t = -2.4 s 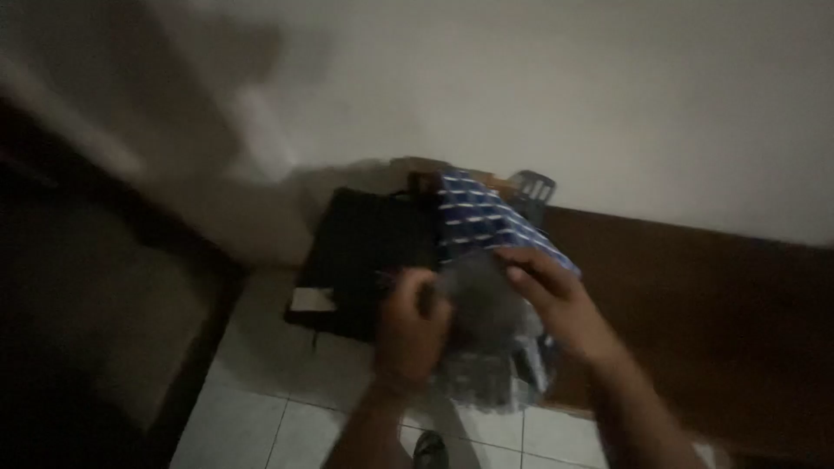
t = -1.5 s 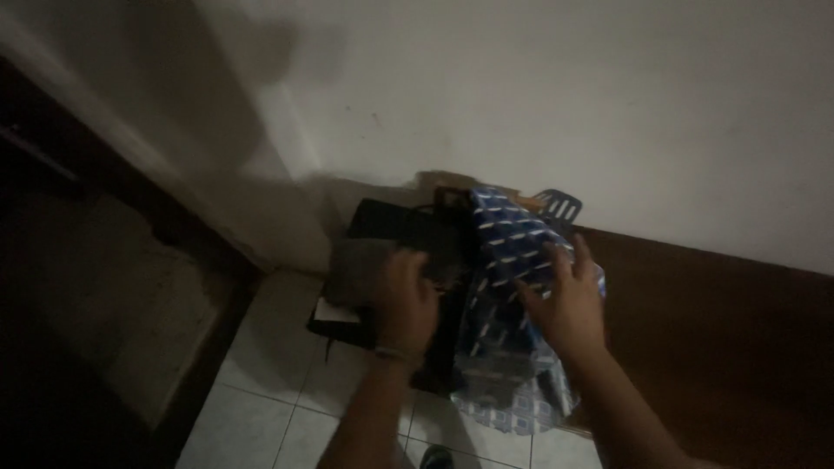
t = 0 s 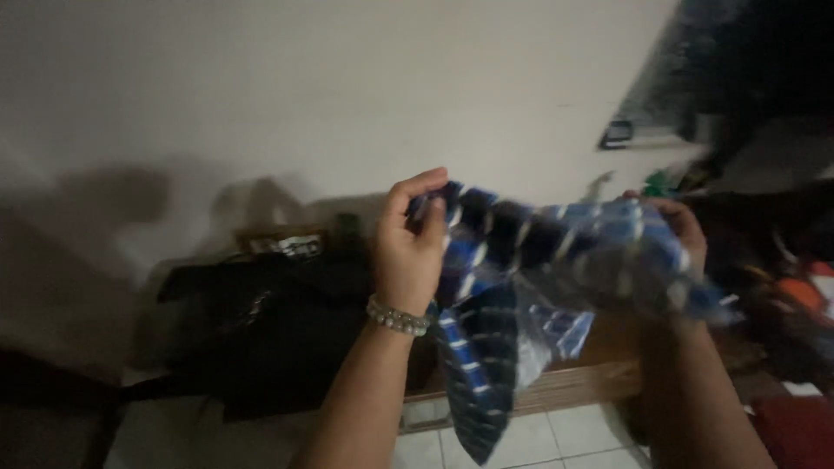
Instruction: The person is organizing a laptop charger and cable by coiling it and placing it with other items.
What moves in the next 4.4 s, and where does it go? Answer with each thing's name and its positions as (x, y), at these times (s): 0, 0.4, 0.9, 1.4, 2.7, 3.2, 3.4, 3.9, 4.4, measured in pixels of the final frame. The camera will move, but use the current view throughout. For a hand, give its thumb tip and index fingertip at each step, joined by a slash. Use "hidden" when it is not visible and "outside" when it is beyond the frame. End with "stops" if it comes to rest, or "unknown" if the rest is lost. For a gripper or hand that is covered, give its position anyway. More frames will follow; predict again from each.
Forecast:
blue patterned cloth: (541, 267) (615, 256) (586, 247) (559, 258) (513, 155) (499, 154) (508, 156) (497, 184) (465, 243)
left hand: (443, 202)/(441, 178) (618, 245)/(606, 171) (585, 248)/(587, 164) (507, 201)/(521, 161) (333, 82)/(315, 58) (345, 125)/(325, 105) (363, 110)/(346, 95) (343, 146)/(338, 141) (373, 235)/(370, 248)
right hand: (653, 222)/(652, 204) (697, 223)/(681, 204) (669, 227)/(656, 218) (667, 202)/(654, 192) (701, 56)/(704, 60) (657, 88)/(668, 97) (674, 82)/(674, 84) (649, 113)/(650, 115) (559, 215)/(558, 209)

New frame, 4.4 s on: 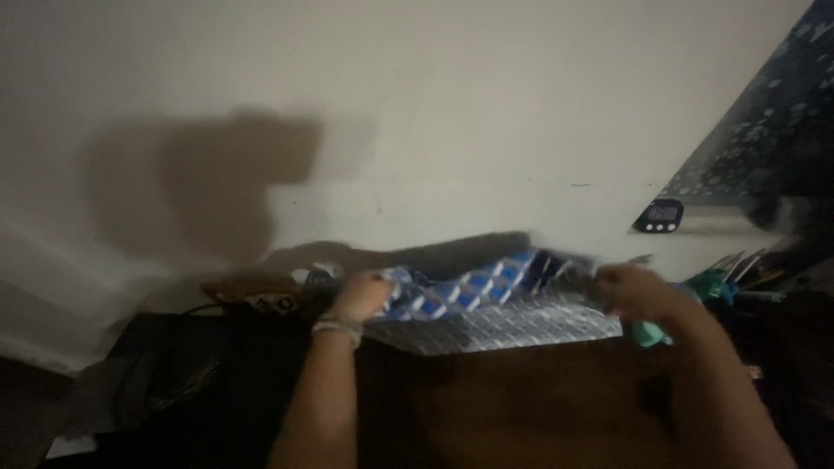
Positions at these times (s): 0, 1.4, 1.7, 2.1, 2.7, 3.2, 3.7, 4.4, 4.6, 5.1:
blue patterned cloth: (482, 302) (513, 386) (517, 391) (511, 400) (506, 373) (491, 382) (495, 378) (497, 383) (494, 386) (502, 389)
left hand: (385, 279)/(383, 290) (415, 341)/(414, 334) (413, 327)/(411, 316) (433, 363)/(419, 343) (446, 365)/(436, 357) (430, 328)/(412, 299) (440, 328)/(405, 288) (453, 357)/(419, 324) (455, 349)/(423, 317) (464, 374)/(437, 342)
right hand: (597, 288)/(598, 279) (532, 418)/(519, 396) (541, 411)/(546, 412) (517, 350)/(519, 328) (523, 310)/(536, 283) (518, 331)/(548, 286) (527, 323)/(549, 280) (533, 318)/(562, 294) (514, 361)/(542, 336) (501, 330)/(525, 309)

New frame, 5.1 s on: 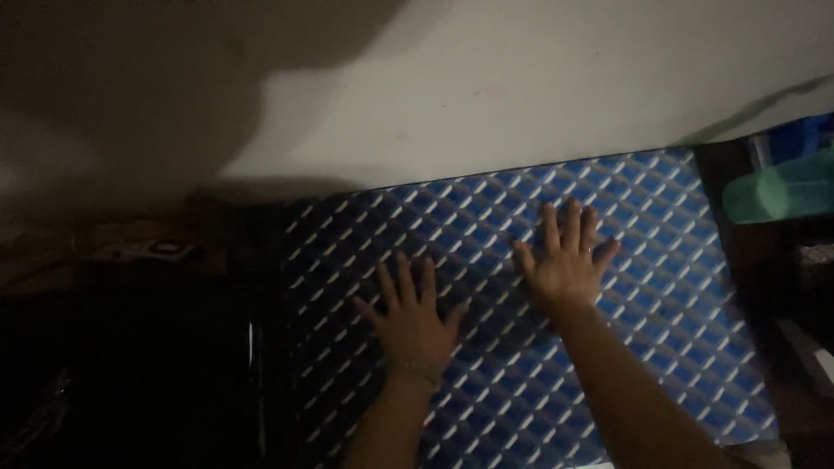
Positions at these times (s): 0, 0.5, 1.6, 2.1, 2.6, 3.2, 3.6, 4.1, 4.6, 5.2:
blue patterned cloth: (515, 319) (508, 325) (514, 337) (509, 348) (496, 370) (497, 347) (490, 335) (490, 334) (392, 330) (392, 330)
left hand: (463, 303)/(424, 259) (462, 293)/(426, 248) (440, 338)/(413, 290) (436, 322)/(408, 274) (418, 365)/(390, 323) (418, 337)/(388, 296) (424, 353)/(396, 310) (423, 351)/(397, 309) (406, 316)/(379, 270) (408, 305)/(375, 268)
right hand: (515, 240)/(549, 204) (531, 292)/(565, 256) (551, 293)/(587, 268) (539, 320)/(567, 284) (522, 355)/(550, 320) (516, 324)/(542, 291) (515, 327)/(548, 294) (518, 329)/(550, 297) (353, 255)/(359, 241) (260, 220)/(267, 213)

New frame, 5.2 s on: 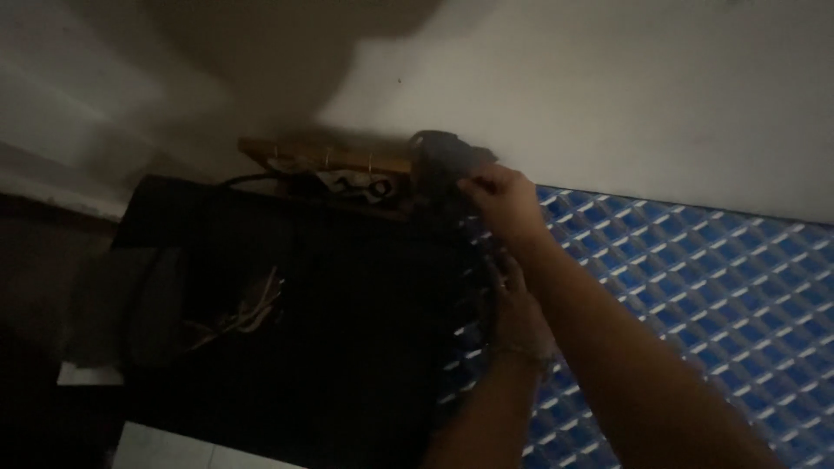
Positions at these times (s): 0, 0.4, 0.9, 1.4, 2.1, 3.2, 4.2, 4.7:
small grey pouch: (124, 306) (124, 306) (124, 306) (124, 306) (124, 306) (142, 264) (151, 284) (275, 301)
black laptop: (287, 326) (287, 326) (287, 326) (287, 326) (287, 326) (325, 278) (314, 299) (423, 325)
black charger with cable: hidden hidden hidden hidden hidden (444, 221) (437, 241) (553, 276)
left hand: (573, 304)/(546, 259) (553, 322)/(543, 269) (551, 299)/(530, 251) (555, 305)/(537, 255) (552, 268)/(511, 237) (103, 261)/(109, 260) (125, 260)/(141, 294) (246, 268)/(249, 298)
right hand: (465, 187)/(467, 183) (463, 187)/(463, 179) (481, 181)/(473, 177) (473, 181)/(472, 171) (483, 176)/(489, 155) (494, 282)/(488, 287) (469, 321)/(500, 280) (645, 324)/(604, 345)

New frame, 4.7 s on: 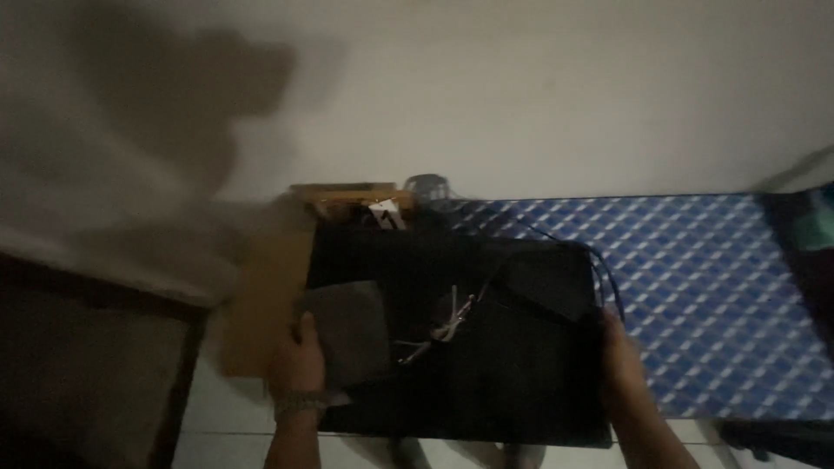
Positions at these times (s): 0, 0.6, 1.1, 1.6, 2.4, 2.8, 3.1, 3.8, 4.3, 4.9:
small grey pouch: (345, 332) (510, 334) (554, 347) (558, 340) (557, 327) (557, 327) (557, 327) (557, 327) (561, 337) (571, 330)
black laptop: (456, 336) (615, 353) (640, 355) (637, 346) (647, 337) stops
black charger with cable: (545, 284) (706, 318) (723, 311) (716, 302) (709, 286) (694, 276) (690, 272) (698, 282) (725, 293) (725, 293)
wooden flip calendar: (354, 211) (354, 211) (354, 211) (354, 211) (354, 211) (369, 223) (372, 225) (366, 224) (372, 225) (373, 228)
left hand: (307, 312)/(303, 340) (468, 313)/(446, 321) (510, 334)/(494, 353) (517, 330)/(490, 332) (439, 292)/(434, 289) (399, 237)/(388, 221) (406, 233)/(397, 225) (403, 216)/(391, 195) (367, 225)/(370, 199) (472, 268)/(484, 247)
right hand: (618, 309)/(591, 333) (783, 349)/(745, 372) (788, 329)/(767, 348) (782, 328)/(786, 346) (499, 302)/(501, 280) (468, 292)/(460, 286) (477, 300)/(469, 287) (539, 293)/(546, 279) (535, 307)/(542, 294) (590, 328)/(593, 316)

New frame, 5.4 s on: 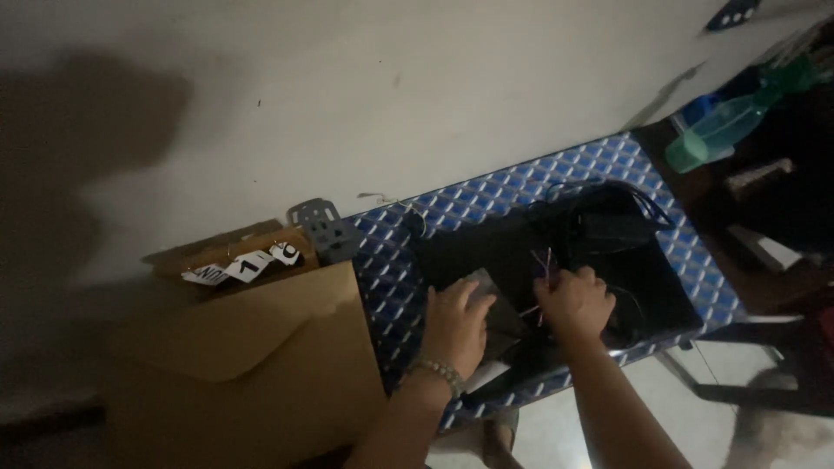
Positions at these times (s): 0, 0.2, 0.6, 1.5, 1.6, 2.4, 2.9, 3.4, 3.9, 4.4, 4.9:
small grey pouch: (485, 313) (484, 319) (460, 321) stops
thin-framed eyeglasses: (543, 280) (544, 277) (515, 242) (200, 350) (200, 367) (182, 394) stops
large brown envelope: (241, 378) (241, 378) (241, 378) (238, 370) (252, 372) (262, 378) (268, 372) (256, 389) (272, 385) (310, 379) (306, 373)
left hand: (483, 320)/(490, 297) (458, 317)/(463, 294) (332, 340)/(323, 318) (120, 411)/(78, 413) (105, 406)/(87, 425) (176, 407)/(193, 402) (182, 407)/(192, 406) (174, 430)/(180, 431) (184, 422)/(198, 419) (225, 411)/(240, 403) (213, 404)/(206, 396)
right hand: (541, 281)/(559, 282) (544, 285)/(560, 286) (524, 244)/(540, 244) (240, 358)/(251, 327) (281, 336)/(294, 301) (351, 327)/(356, 320) (350, 342)/(363, 331) (338, 335)/(346, 331) (347, 324)/(355, 326) (383, 324)/(391, 313) (403, 321)/(417, 320)

